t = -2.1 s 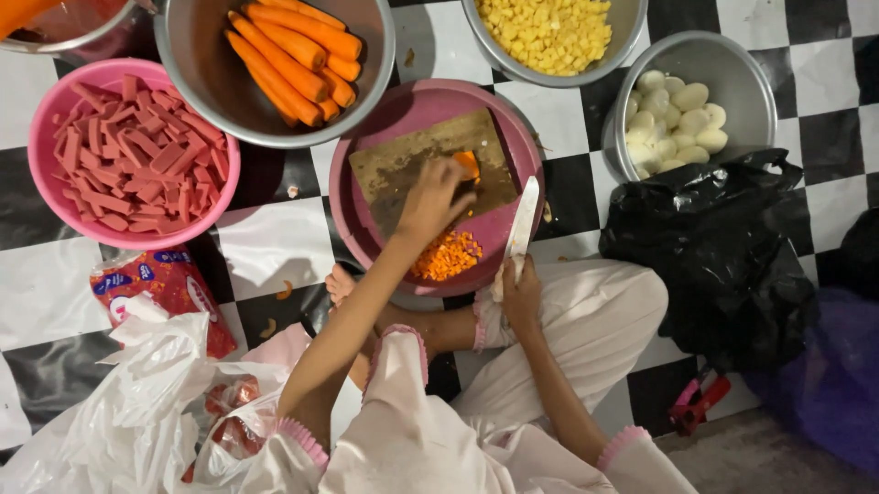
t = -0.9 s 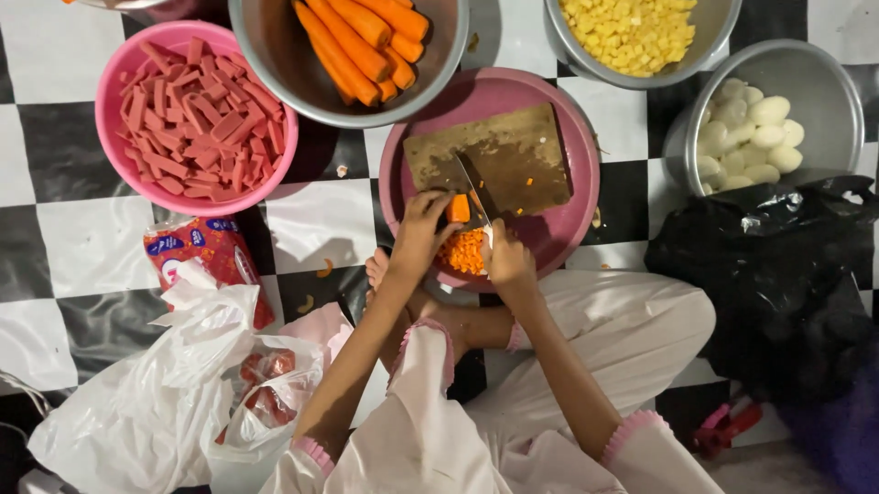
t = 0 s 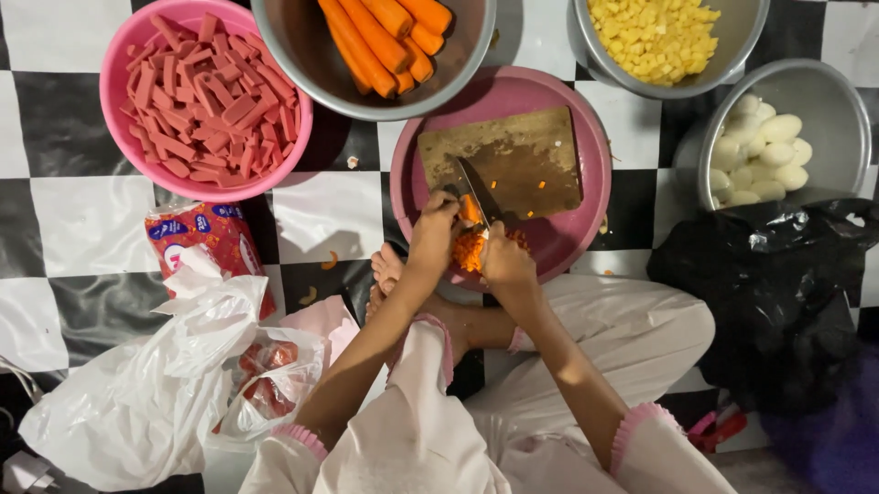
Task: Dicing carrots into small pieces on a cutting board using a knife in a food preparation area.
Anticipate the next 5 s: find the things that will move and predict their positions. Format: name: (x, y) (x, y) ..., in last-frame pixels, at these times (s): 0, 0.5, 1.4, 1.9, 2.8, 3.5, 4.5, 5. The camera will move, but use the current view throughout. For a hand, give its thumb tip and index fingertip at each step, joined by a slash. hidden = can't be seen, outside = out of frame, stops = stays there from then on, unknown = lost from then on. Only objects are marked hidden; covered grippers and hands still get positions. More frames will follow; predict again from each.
white-handled kitchen knife: (481, 206) (474, 203) (474, 203) (472, 199) (468, 207) (542, 281) (542, 256) (545, 254)
left hand: (473, 218)/(461, 207) (471, 227)/(461, 212) (464, 222)/(459, 200) (466, 211)/(463, 200) (464, 215)/(458, 206) (473, 202)/(491, 203) (474, 189)/(489, 192) (463, 211)/(464, 199)
right hand: (491, 246)/(497, 237) (486, 236)/(494, 232) (486, 237)/(492, 233) (480, 242)/(491, 232) (471, 241)/(485, 227) (534, 311)/(548, 301) (531, 284)/(543, 274) (534, 283)/(547, 273)

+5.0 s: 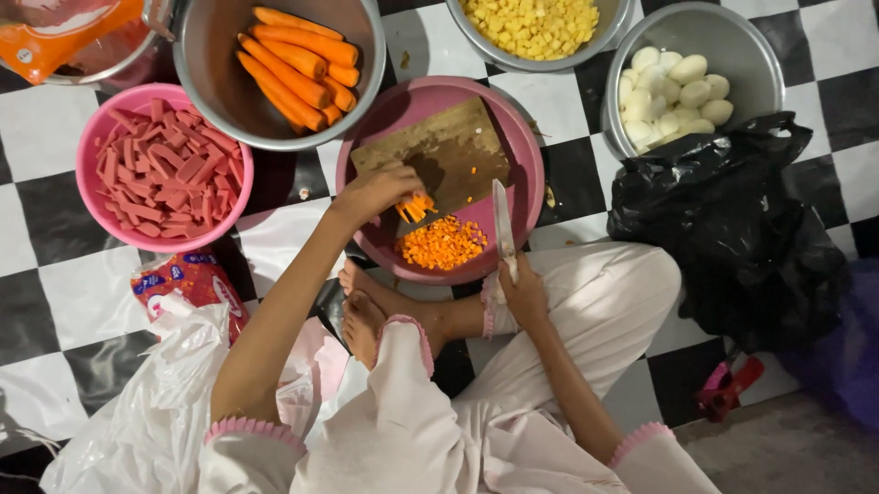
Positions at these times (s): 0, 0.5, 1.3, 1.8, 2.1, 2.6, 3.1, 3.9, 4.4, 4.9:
white-handled kitchen knife: (505, 236) (500, 235) (450, 202) (450, 209) (452, 207) (444, 208) (439, 199) stops
short carrot chunk: (415, 206) (418, 208) (442, 207) (441, 208) (441, 207) (439, 206) (434, 205) (436, 202) (439, 201) (441, 196)
left hand: (416, 209)/(416, 198) (405, 223)/(419, 199) (431, 220)/(430, 192) (430, 214)/(435, 199) (436, 214)/(433, 204) (434, 215)/(433, 208) (432, 219)/(423, 201) (421, 216)/(418, 214) stops
right hand: (498, 264)/(513, 254) (495, 266)/(509, 255) (456, 236)/(464, 218) (462, 248)/(470, 231) (458, 249)/(473, 226) (447, 275)/(451, 227) (446, 229)/(462, 224) (446, 243)/(457, 227) (445, 237)/(457, 230) (436, 235)/(452, 226)

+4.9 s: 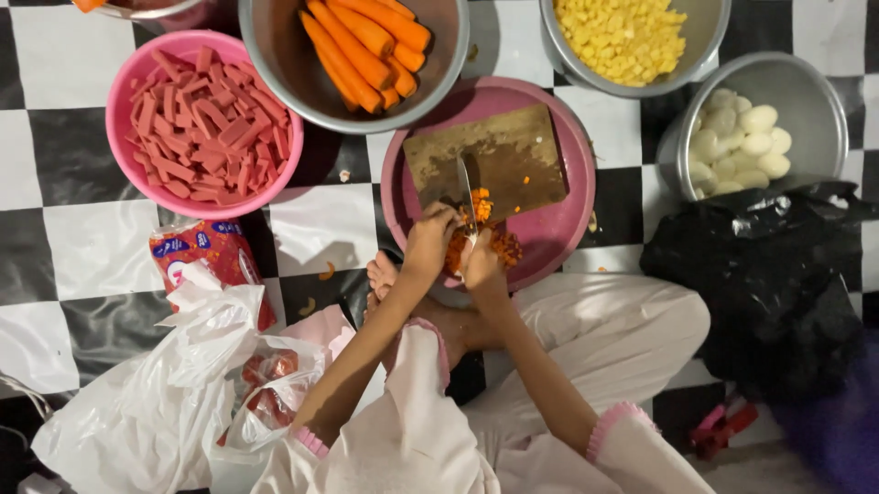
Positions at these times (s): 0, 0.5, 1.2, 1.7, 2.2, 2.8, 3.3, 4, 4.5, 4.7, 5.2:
white-handled kitchen knife: (470, 209) (546, 233) (455, 226) (516, 235) (481, 200) (474, 202) (472, 202) (546, 241) (518, 285) (526, 282) (552, 262)
short carrot chunk: (479, 207) (477, 207) (477, 207) (547, 220) (549, 221) (549, 221) (549, 221) hidden hidden hidden hidden
thin carrot stick: hidden hidden (441, 217) (471, 212) (471, 213) (468, 213) (463, 214) hidden hidden hidden hidden
left hand: (458, 224)/(458, 223) (482, 235)/(485, 234) (433, 227)/(433, 216) (464, 217)/(457, 216) (462, 222)/(457, 221) (459, 217)/(455, 221) (455, 219)/(454, 221) (514, 245)/(512, 207) (524, 292)/(512, 274) (521, 273)/(519, 245) (391, 101)/(349, 45)
right hand: (467, 245)/(483, 237) (534, 265)/(548, 256) (459, 258)/(471, 243) (488, 268)/(501, 268) (482, 233)/(494, 218) (480, 238)/(489, 224) (475, 238)/(483, 225) (526, 276)/(548, 262) (520, 300)/(535, 291) (529, 303)/(538, 291) (544, 295)/(553, 287)

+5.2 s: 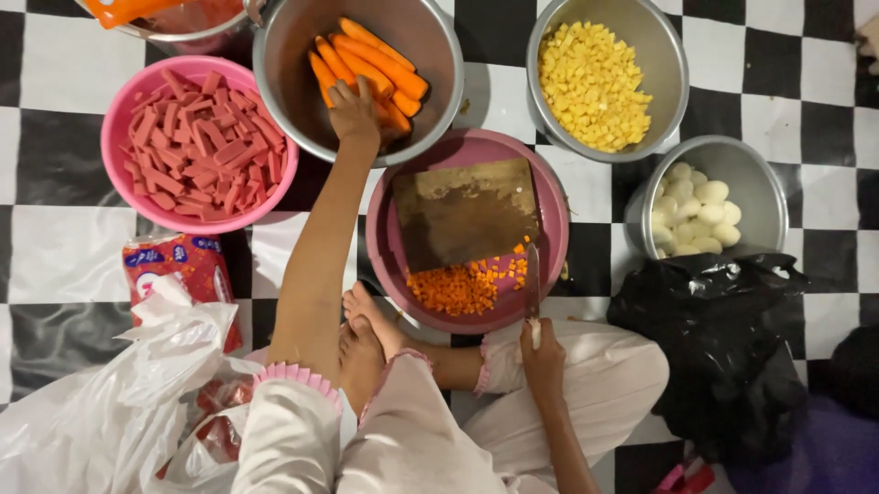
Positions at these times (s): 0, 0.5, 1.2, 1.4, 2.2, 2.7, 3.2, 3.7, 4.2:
white-handled kitchen knife: (533, 298) (538, 296) (497, 236) (493, 236) (500, 231) (471, 251) (464, 246) (488, 231) (475, 237)
long peeled carrot: (365, 100) (407, 125) (488, 245) (482, 244) (466, 241) (468, 244) (448, 251) (442, 242) (461, 250)
left hand: (389, 133)/(355, 78) (400, 181)/(374, 135) (458, 265)/(451, 244) (453, 262)/(440, 244) (453, 253)/(441, 237) (480, 217)/(469, 200) (517, 210)/(514, 179) (455, 262)/(445, 228) (476, 254)/(460, 242)
right hand: (524, 329)/(532, 323) (527, 322)/(537, 321) (495, 268)/(509, 261) (495, 264)/(509, 249) (495, 269)/(505, 255) (478, 278)/(481, 256) (466, 276)/(473, 270) (492, 264)/(499, 253) (479, 272)/(485, 255)

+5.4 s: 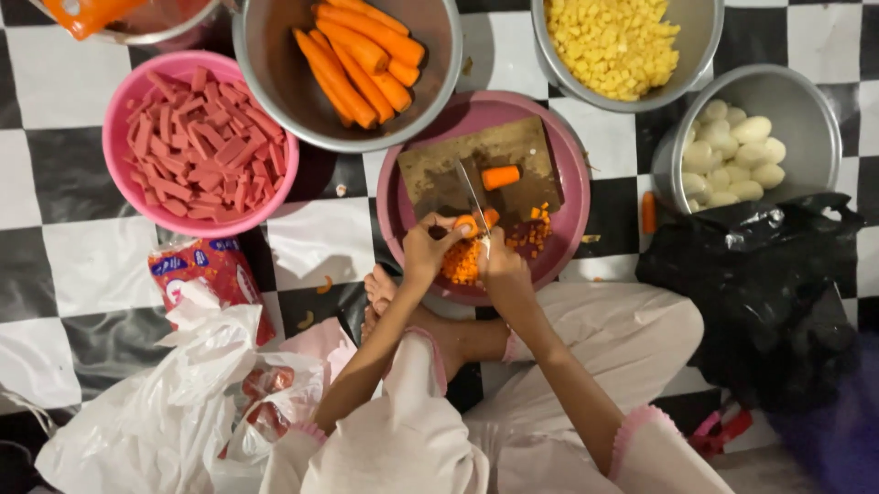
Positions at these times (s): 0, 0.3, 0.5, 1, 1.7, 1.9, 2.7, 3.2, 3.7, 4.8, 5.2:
white-handled kitchen knife: (479, 211) (471, 213) (468, 213) (469, 213) (467, 206) (467, 212) (463, 210) (465, 214) (463, 198) (540, 235) (506, 236)
long peeled carrot: (466, 225) (461, 224) (461, 221) (461, 221) (460, 215) (459, 219) (457, 222) (457, 217) (456, 220) (439, 228) (431, 225)
left hand: (470, 230)/(456, 226) (468, 226)/(453, 224) (469, 229)/(453, 225) (465, 225)/(451, 223) (468, 223)/(455, 225) (469, 224)/(456, 226) (464, 223)/(456, 229) (463, 217)/(457, 222) (463, 218)/(460, 223) (447, 225)/(438, 212) (443, 238)/(427, 211)
right hand: (484, 251)/(493, 233) (480, 252)/(493, 229) (477, 249)/(488, 237) (484, 257)/(484, 240) (475, 244)/(482, 233) (477, 252)/(484, 242) (470, 244)/(483, 236) (480, 256)/(489, 239) (480, 242)/(486, 237) (524, 266)/(543, 255) (489, 273)/(512, 252)

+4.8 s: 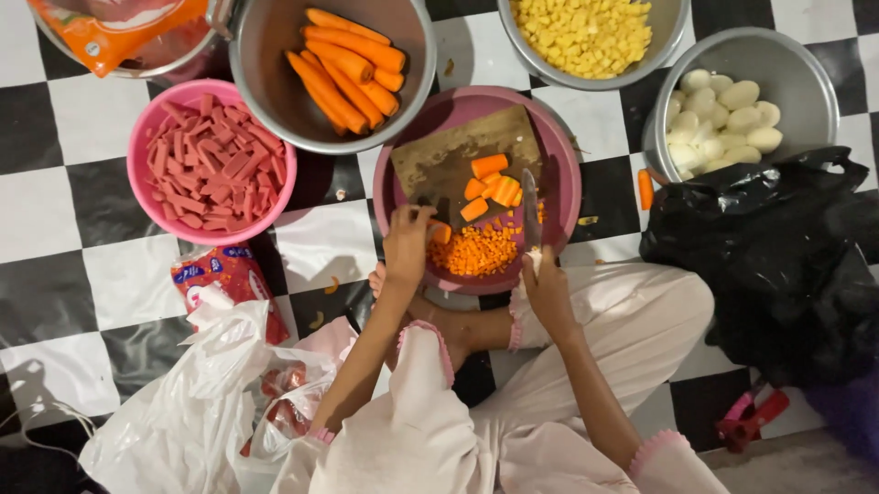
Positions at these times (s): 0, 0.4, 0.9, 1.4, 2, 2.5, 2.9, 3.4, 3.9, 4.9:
white-handled kitchen knife: (532, 228) (498, 231) (456, 215) (448, 218) (446, 218) (442, 217) (558, 224) (504, 222) (444, 214) (440, 216)
long peeled carrot: (439, 232) (430, 229) (436, 217) (438, 221) (437, 220) (429, 223) (476, 213) (439, 207) (438, 217) (436, 214)
left hand: (441, 226)/(432, 214) (440, 239)/(421, 214) (432, 220)/(430, 223) (439, 220)/(434, 223) (442, 219)/(437, 220) (429, 227)/(423, 224) (489, 168)/(477, 148) (445, 219)/(438, 199) (439, 219)/(430, 215) (439, 219)/(430, 218)
right hand: (518, 260)/(538, 247) (485, 268)/(506, 247) (463, 254)/(472, 231) (460, 252)/(468, 236) (464, 249)/(465, 238) (447, 245)/(455, 233) (540, 255)/(557, 243) (495, 258)/(511, 239) (461, 249)/(464, 237) (459, 245)/(463, 225)

